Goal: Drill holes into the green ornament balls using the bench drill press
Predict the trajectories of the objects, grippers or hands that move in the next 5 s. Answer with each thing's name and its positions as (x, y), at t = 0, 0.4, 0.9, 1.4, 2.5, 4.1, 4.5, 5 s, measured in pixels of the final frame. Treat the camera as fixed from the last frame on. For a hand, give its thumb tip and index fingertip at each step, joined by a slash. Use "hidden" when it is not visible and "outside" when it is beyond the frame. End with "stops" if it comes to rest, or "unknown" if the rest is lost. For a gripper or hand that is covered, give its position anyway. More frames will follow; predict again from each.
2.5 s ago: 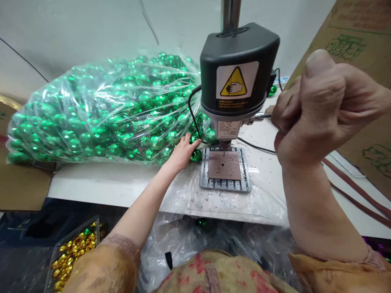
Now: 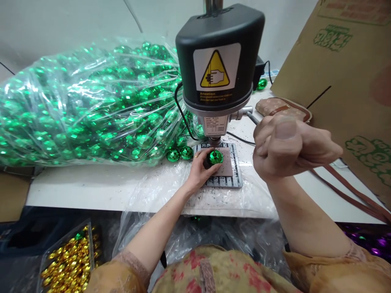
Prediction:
drill press lever with red knob: (257, 121) (255, 123) (260, 112) (256, 112) (264, 110) hidden (255, 120) (256, 121)
green ornament ball: (216, 157) (216, 157) (211, 170) hidden hidden hidden hidden hidden
green ornament ball: (186, 153) (186, 153) (186, 153) (186, 153) (209, 154) (216, 157) stops
left hand: (221, 163)/(215, 148) (221, 163)/(215, 148) (217, 177)/(210, 164) (190, 191)/(203, 183) (207, 154)/(204, 145) (219, 163)/(213, 150) stops
right hand: (279, 121)/(266, 154) (263, 139)/(267, 161) (296, 40)/(279, 113) (301, 44)/(270, 112) (302, 43)/(275, 113) unknown

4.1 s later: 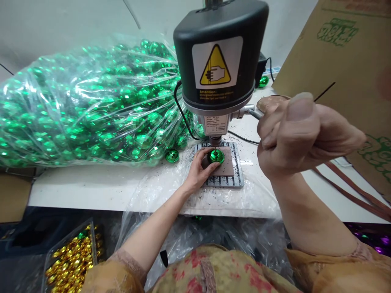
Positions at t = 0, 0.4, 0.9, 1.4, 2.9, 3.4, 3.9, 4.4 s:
drill press lever with red knob: hidden (258, 118) (259, 119) (260, 117) (262, 109) (266, 108) (266, 108) (260, 114)
green ornament ball: (172, 155) (172, 155) (172, 155) (172, 155) (195, 155) (210, 154) (217, 157) (216, 158)
left hand: (219, 162)/(214, 149) (220, 162)/(214, 149) (219, 162)/(214, 149) (220, 161)/(214, 149) (197, 156)/(191, 146) (213, 158)/(203, 148) (220, 164)/(214, 150) (221, 164)/(215, 150)

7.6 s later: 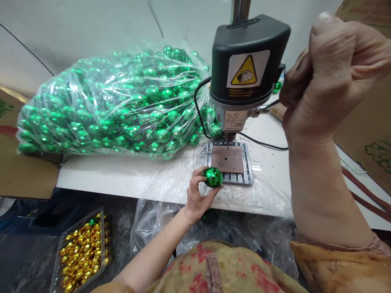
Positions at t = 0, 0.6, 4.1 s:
drill press lever with red knob: (278, 102) (273, 101) (292, 54)
green ornament ball: (213, 177) (215, 227) hidden
left hand: (219, 187)/(206, 180) (217, 242)/(223, 229) (175, 177)/(161, 166)
right hand: (320, 19)/(297, 82) (315, 21)/(292, 84) (169, 194)/(169, 164)

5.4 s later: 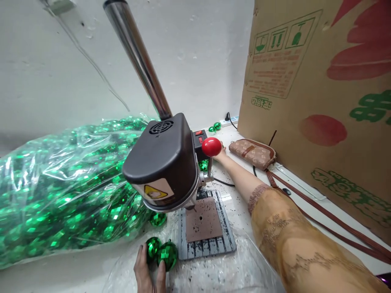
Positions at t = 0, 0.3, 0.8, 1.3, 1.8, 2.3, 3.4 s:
pair of green ornament balls: (160, 252) (161, 252) (162, 252) (159, 247) (159, 252) (157, 247) (148, 266)
pair of green ornament balls: hidden hidden (222, 159) (222, 160) (227, 163) (227, 161) (155, 234)
left hand: (158, 258)/(142, 243) (161, 258)/(144, 243) (165, 258)/(147, 241) (160, 256)/(147, 239) (166, 260)/(150, 241) (164, 254)/(157, 242) (164, 267)/(141, 245)

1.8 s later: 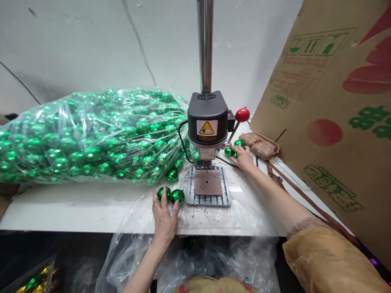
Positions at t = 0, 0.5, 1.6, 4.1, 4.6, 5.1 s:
pair of green ornament balls: (171, 195) (169, 193) (163, 200) (174, 199) (174, 203) (174, 209)
pair of green ornament balls: (234, 148) (234, 148) (171, 182) (177, 185) stops
pair of green ornament balls: hidden hidden hidden (230, 156) (237, 158) (242, 170)
left hand: (176, 201)/(164, 187) (174, 199)/(169, 190) (173, 205)/(160, 186) (180, 204)/(171, 188) (182, 207)/(174, 191) (184, 208)/(166, 190)
right hand: (230, 155)/(233, 148) (230, 153)/(233, 148) (161, 203)/(163, 183) (225, 150)/(230, 144) (230, 153)/(235, 149) (237, 171)/(244, 161)

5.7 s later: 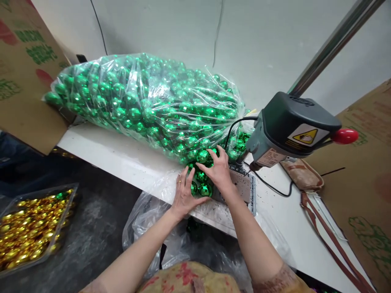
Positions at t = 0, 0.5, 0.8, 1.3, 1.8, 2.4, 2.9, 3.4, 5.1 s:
pair of green ornament balls: (208, 157) (207, 167) (207, 168) (207, 168) hidden hidden hidden hidden hidden
green ornament ball: hidden hidden hidden (206, 194) (203, 209) (200, 201) (201, 203) (201, 202) hidden
green ornament ball: hidden hidden hidden (190, 190) (178, 184) (175, 182) (175, 185) (171, 182) (232, 181)
left hand: (207, 194)/(193, 168) (207, 196)/(197, 171) (206, 199)/(199, 174) (197, 202)/(194, 183) (184, 189)/(181, 176) (183, 182)/(177, 169) (182, 186)/(176, 173) (178, 185)/(180, 178) (230, 170)/(236, 177)
right hand: (197, 163)/(207, 150) (202, 171)/(210, 156) (208, 184)/(216, 170) (329, 179)/(341, 165) (199, 225)/(200, 199) (192, 203)/(195, 182) (196, 209)/(200, 187) (198, 214)/(204, 191) (255, 196)/(261, 182)

